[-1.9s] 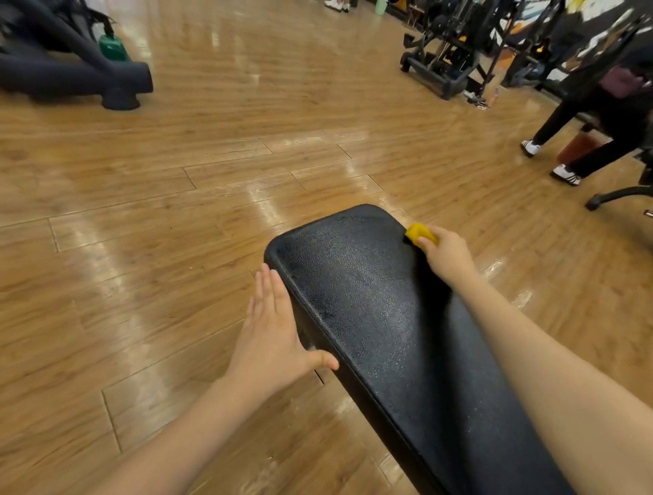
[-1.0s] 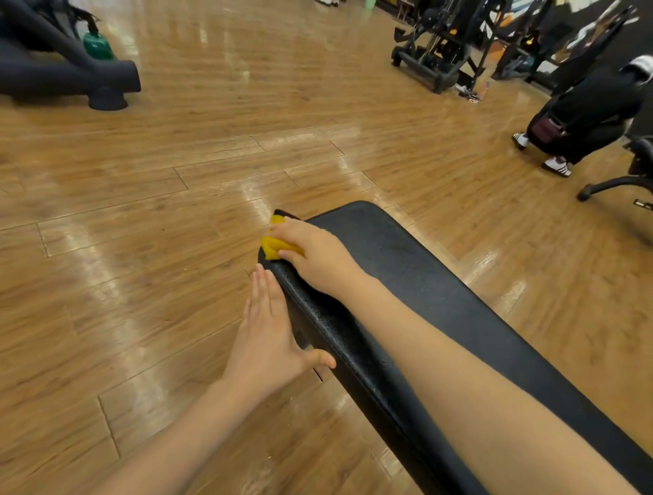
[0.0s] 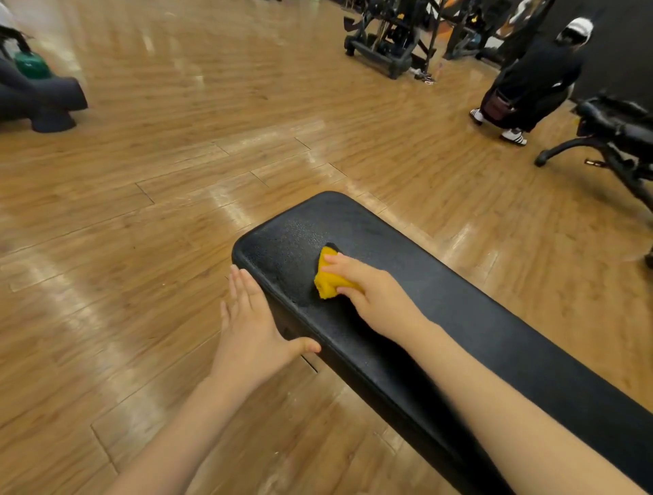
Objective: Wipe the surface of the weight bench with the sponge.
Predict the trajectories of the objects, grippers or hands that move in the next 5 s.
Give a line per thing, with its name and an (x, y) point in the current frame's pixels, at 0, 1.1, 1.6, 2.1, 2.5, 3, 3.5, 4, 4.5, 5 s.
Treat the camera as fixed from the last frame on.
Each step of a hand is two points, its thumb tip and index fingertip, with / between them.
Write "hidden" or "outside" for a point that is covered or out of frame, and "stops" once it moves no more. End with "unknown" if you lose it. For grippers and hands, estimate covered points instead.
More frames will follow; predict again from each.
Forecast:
yellow and black sponge: (332, 275) (280, 260) (328, 309) (404, 381) outside outside outside (526, 430) (545, 425) (401, 313)
left hand: (325, 338)/(237, 262) (306, 327)/(250, 245) (289, 334)/(249, 246) (362, 414)/(336, 325) (375, 392)/(346, 312) (358, 378)/(336, 316) (348, 381)/(328, 330) (344, 382)/(333, 336) (290, 299)/(271, 244) (277, 301)/(274, 237)
right hand: (337, 285)/(324, 265) (282, 266)/(275, 239) (324, 328)/(318, 290) (384, 418)/(388, 381) outside outside outside (522, 434)/(527, 405) (539, 426)/(540, 416) (400, 319)/(407, 292)

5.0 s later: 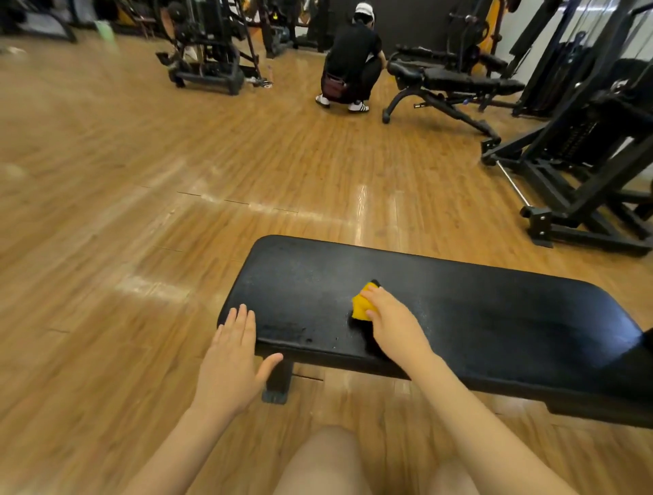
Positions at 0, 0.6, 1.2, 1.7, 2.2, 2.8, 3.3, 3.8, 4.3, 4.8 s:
yellow and black sponge: (366, 302) (273, 294) (291, 326) (255, 321) (261, 275) (364, 281) (417, 287) (519, 308) (621, 322) (571, 306)
left hand: (282, 348)/(247, 302) (273, 333)/(226, 296) (267, 342)/(226, 298) (280, 355)/(214, 301) (283, 341)/(230, 299) (329, 304)/(299, 276) (326, 305)/(301, 277) (431, 324)/(408, 286) (456, 333)/(435, 296) (466, 337)/(434, 297)
right hand: (369, 306)/(362, 285) (269, 303)/(261, 279) (287, 335)/(273, 306) (254, 331)/(237, 305) (256, 281)/(252, 266) (366, 285)/(358, 274) (420, 294)/(413, 289) (522, 314)/(516, 299) (623, 328)/(625, 319) (569, 312)/(567, 297)

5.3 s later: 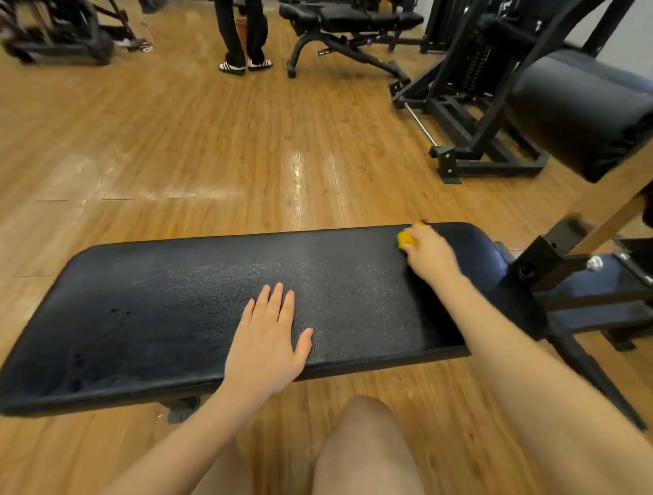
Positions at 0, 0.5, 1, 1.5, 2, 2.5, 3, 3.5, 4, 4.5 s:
yellow and black sponge: (410, 237) (448, 231) (331, 239) (275, 247) (284, 239) (151, 251) (168, 247) (110, 279) (86, 273) (208, 251)
left hand: (306, 328)/(282, 306) (306, 329)/(282, 308) (308, 327)/(290, 282) (307, 323)/(287, 283) (138, 323)/(114, 293) (133, 315)/(109, 286) (118, 316)/(71, 294) (113, 317)/(65, 300) (114, 316)/(68, 299) (116, 319)/(71, 300)
right hand: (406, 247)/(406, 243) (447, 236)/(450, 234) (336, 243)/(330, 229) (277, 254)/(269, 244) (281, 247)/(285, 227) (152, 263)/(147, 247) (174, 250)/(171, 248) (124, 285)/(98, 277) (98, 280)/(77, 266) (215, 257)/(206, 246)

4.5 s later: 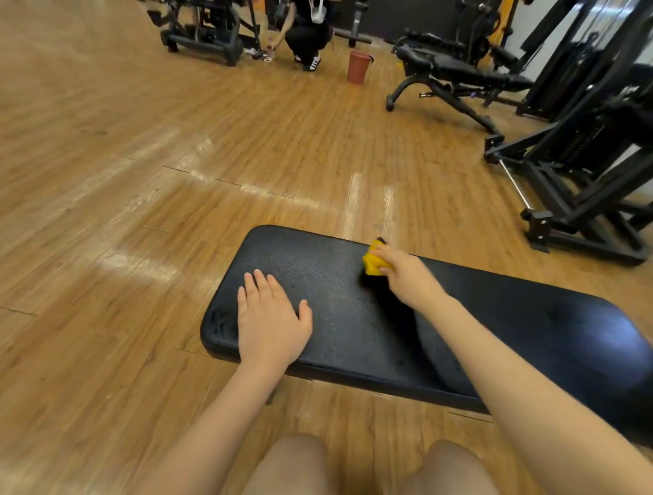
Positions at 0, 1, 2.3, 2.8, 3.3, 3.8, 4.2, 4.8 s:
yellow and black sponge: (377, 258) (358, 299) (454, 304) (444, 280) (313, 224) (330, 234) (322, 230) (362, 240)
left hand: (302, 296)/(264, 268) (301, 299)/(265, 270) (307, 303)/(269, 272) (307, 300)/(271, 270) (289, 267)/(259, 239) stops
right hand: (385, 266)/(373, 253) (370, 309)/(353, 285) (452, 311)/(453, 294) (444, 290)/(441, 269) (312, 224)/(307, 216) (321, 236)/(323, 236) (313, 234)/(315, 232) (357, 246)/(361, 246)

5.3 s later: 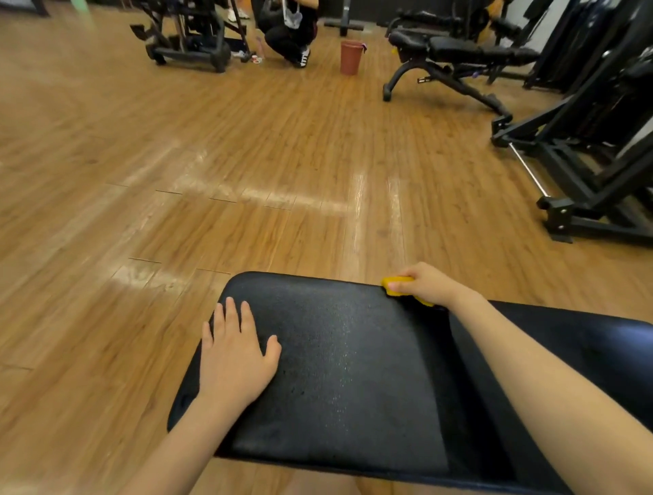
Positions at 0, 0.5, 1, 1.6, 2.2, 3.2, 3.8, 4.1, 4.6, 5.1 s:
yellow and black sponge: (401, 287) (495, 299) (516, 305) (635, 320) outside outside outside outside outside outside
left hand: (274, 328)/(241, 294) (380, 328)/(349, 290) (374, 330)/(349, 292) (380, 334)/(349, 293) (373, 330)/(350, 292) stops
right hand: (387, 286)/(396, 295) (485, 302)/(489, 303) (505, 305)/(504, 303) (626, 319)/(626, 309) outside outside outside outside outside outside

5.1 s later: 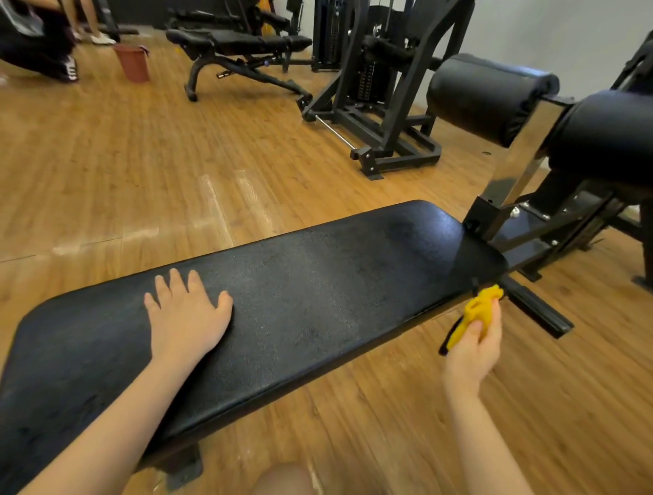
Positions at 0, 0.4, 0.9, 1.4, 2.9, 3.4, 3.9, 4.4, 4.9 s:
yellow and black sponge: (476, 313) (415, 306) (391, 325) (335, 349) (129, 439) (156, 426) (134, 442) (89, 472) (69, 484)
left hand: (222, 289)/(187, 270) (222, 289)/(187, 269) (221, 291)/(186, 270) (221, 291)/(187, 270) outside outside outside outside outside
right hand: (475, 319)/(490, 297) (413, 318)/(411, 293) (385, 338)/(377, 306) (352, 352)/(321, 338) outside/(112, 450) (193, 449)/(127, 423) (161, 485)/(119, 402) outside/(44, 446) outside/(53, 468)

